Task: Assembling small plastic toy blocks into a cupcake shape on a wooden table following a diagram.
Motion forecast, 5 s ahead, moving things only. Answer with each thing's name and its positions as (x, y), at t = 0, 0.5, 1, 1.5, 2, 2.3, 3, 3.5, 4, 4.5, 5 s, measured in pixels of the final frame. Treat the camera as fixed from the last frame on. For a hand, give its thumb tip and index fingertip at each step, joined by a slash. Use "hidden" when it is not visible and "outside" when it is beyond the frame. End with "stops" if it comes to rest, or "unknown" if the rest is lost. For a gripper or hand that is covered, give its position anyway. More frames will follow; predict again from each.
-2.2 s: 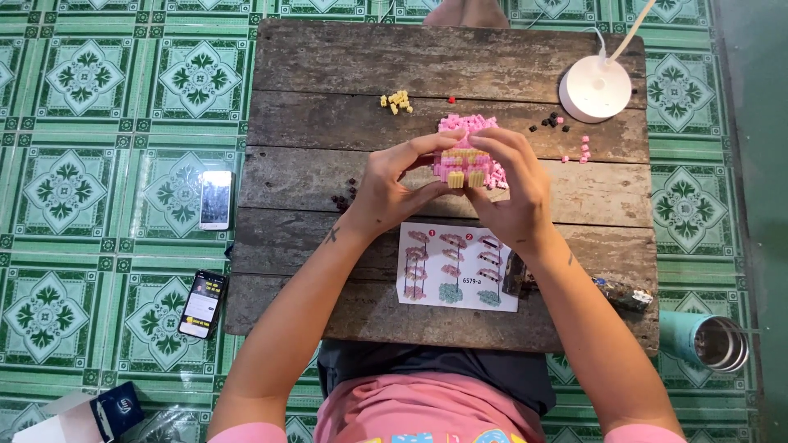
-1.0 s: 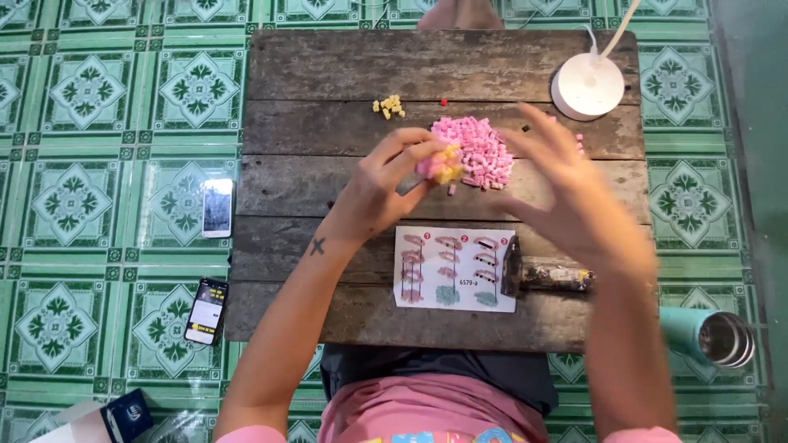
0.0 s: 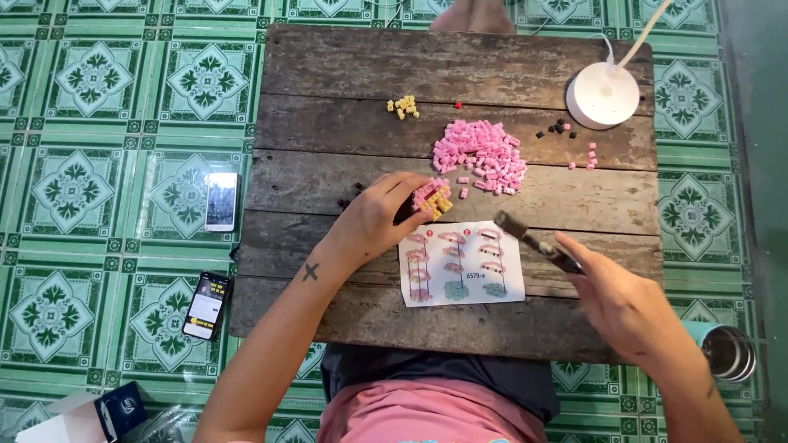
pink and yellow block cupcake: (432, 198) (431, 198) (432, 199) (429, 197) (428, 200) (428, 200) (432, 198) (436, 200) (439, 204) (447, 240) (443, 240)
hammer: (539, 244) (478, 229) (481, 229) (455, 228) (457, 223) (459, 223) (536, 248) (549, 254) (549, 256) (548, 256) (534, 287)
left hand: (428, 217)/(427, 179) (433, 217)/(431, 173) (435, 217)/(432, 176) (432, 217)/(433, 176) (432, 218)/(433, 173) (432, 217)/(432, 174) (428, 216)/(427, 178) (425, 217)/(432, 181) (433, 220)/(431, 182) (430, 253)/(444, 218) (424, 243)/(442, 219)
right hand: (581, 292)/(564, 238) (501, 267)/(495, 215) (497, 268)/(493, 227) (475, 257)/(471, 215) (474, 255)/(474, 212) (473, 254)/(476, 210) (557, 283)/(557, 243) (571, 299)/(568, 256) (570, 287)/(575, 249) (561, 292)/(564, 251) (556, 322)/(548, 285)

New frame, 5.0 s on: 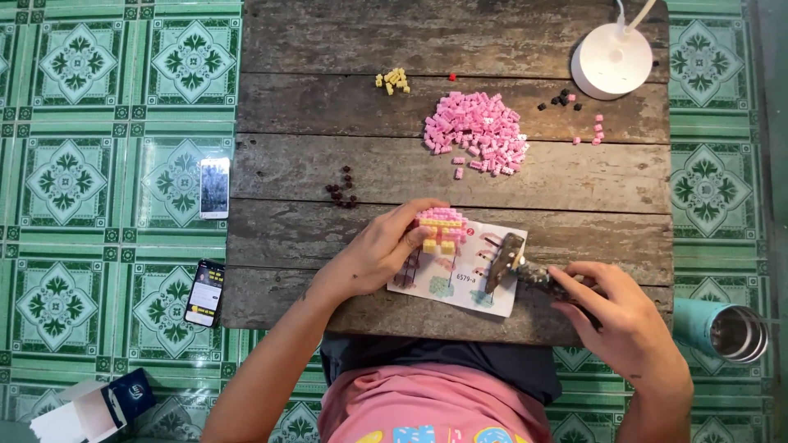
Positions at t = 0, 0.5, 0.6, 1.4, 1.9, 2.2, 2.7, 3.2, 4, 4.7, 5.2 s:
pink and yellow block cupcake: (440, 229) (382, 172) (348, 134) (328, 115) stops
small pink block piece: hidden hidden hidden hidden hidden hidden (455, 163) (464, 177) stops
left hand: (421, 232)/(440, 206) (371, 180)/(378, 145) (339, 150)/(337, 109) (377, 149)/(386, 130) (440, 179)/(457, 169) (440, 172)/(451, 168) (457, 166)/(461, 156) (465, 185)/(468, 165) (469, 189)/(476, 174) (467, 184)/(471, 166) (463, 184)/(470, 168)
right hand: (560, 309)/(552, 272) (570, 301)/(562, 281) (572, 297)/(570, 285) (548, 239)/(527, 216) (471, 157)/(473, 144) (472, 154)/(475, 141) (494, 166)/(486, 160) (479, 176)/(478, 181) stops

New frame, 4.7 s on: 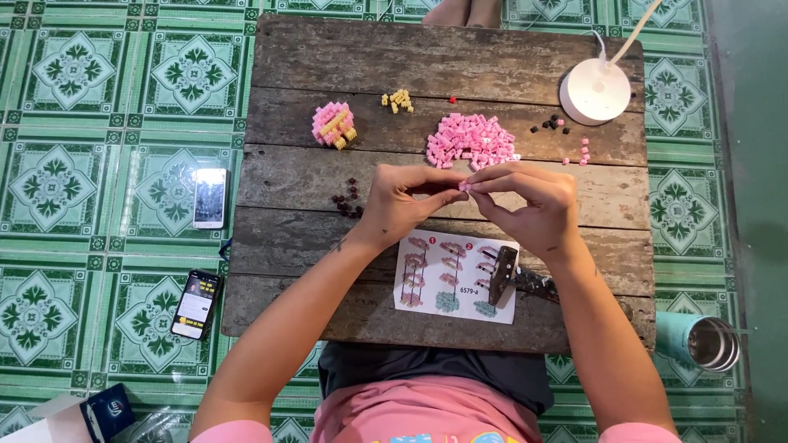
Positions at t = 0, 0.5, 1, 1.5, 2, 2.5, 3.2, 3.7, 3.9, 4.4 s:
small pink block piece: (464, 187) (464, 188) (459, 189) (471, 200) (470, 201) hidden hidden (430, 259) stops
tiny pink block: (566, 161) (566, 161) (566, 161) (562, 162) (558, 162) (516, 204) (449, 271) stops
left hand: (462, 193)/(466, 175) (459, 193)/(465, 177) (456, 195)/(460, 177) (470, 209)/(480, 194) (466, 210)/(475, 196) (448, 206)/(463, 200) (431, 275)/(438, 255) (426, 268)/(429, 249) (412, 274)/(420, 249) (422, 288)/(432, 260)
right hand: (473, 187)/(473, 191) (475, 188)/(474, 192) (473, 191)/(468, 191) (562, 162)/(560, 148) (564, 173)/(565, 159) (482, 279)/(472, 273) (462, 289)/(460, 281) stops

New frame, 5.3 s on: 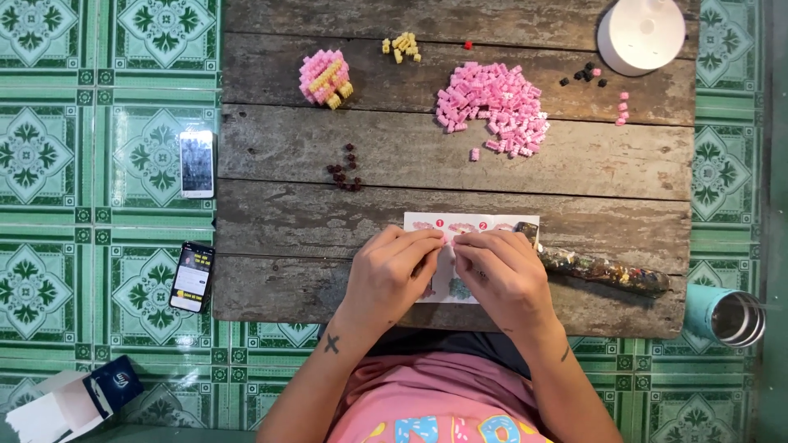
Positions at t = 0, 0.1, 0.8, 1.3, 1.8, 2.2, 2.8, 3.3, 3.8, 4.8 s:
tiny pink block: (621, 122) (621, 122) (621, 122) (621, 122) (621, 122) (620, 122) (532, 187) (454, 246) (450, 247) hidden
right hand: (463, 245)/(454, 248) (463, 246)/(454, 248) (458, 244)/(451, 245) (453, 246)/(448, 246) (499, 218)/(487, 214) (626, 127)/(625, 113) (480, 246)/(473, 248) (463, 244)/(457, 247) (461, 243)/(454, 249) (403, 55)/(416, 56)

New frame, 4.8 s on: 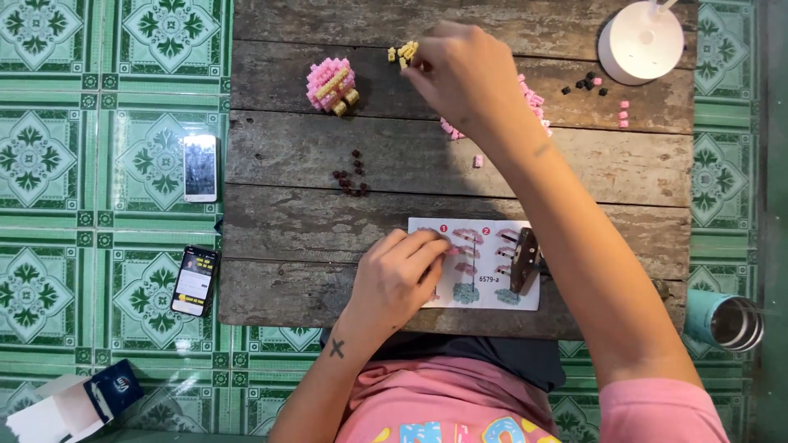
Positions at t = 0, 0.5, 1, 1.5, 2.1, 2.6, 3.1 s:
tiny yellow block: (408, 65) (416, 127) (459, 243) hidden hidden (457, 247) (454, 242)
right hand: (412, 65)/(425, 65) (429, 131)/(433, 127) (473, 244)/(477, 244) (463, 252)/(464, 249) (459, 256)/(467, 255) (478, 48)/(467, 45) (478, 207)/(474, 199)

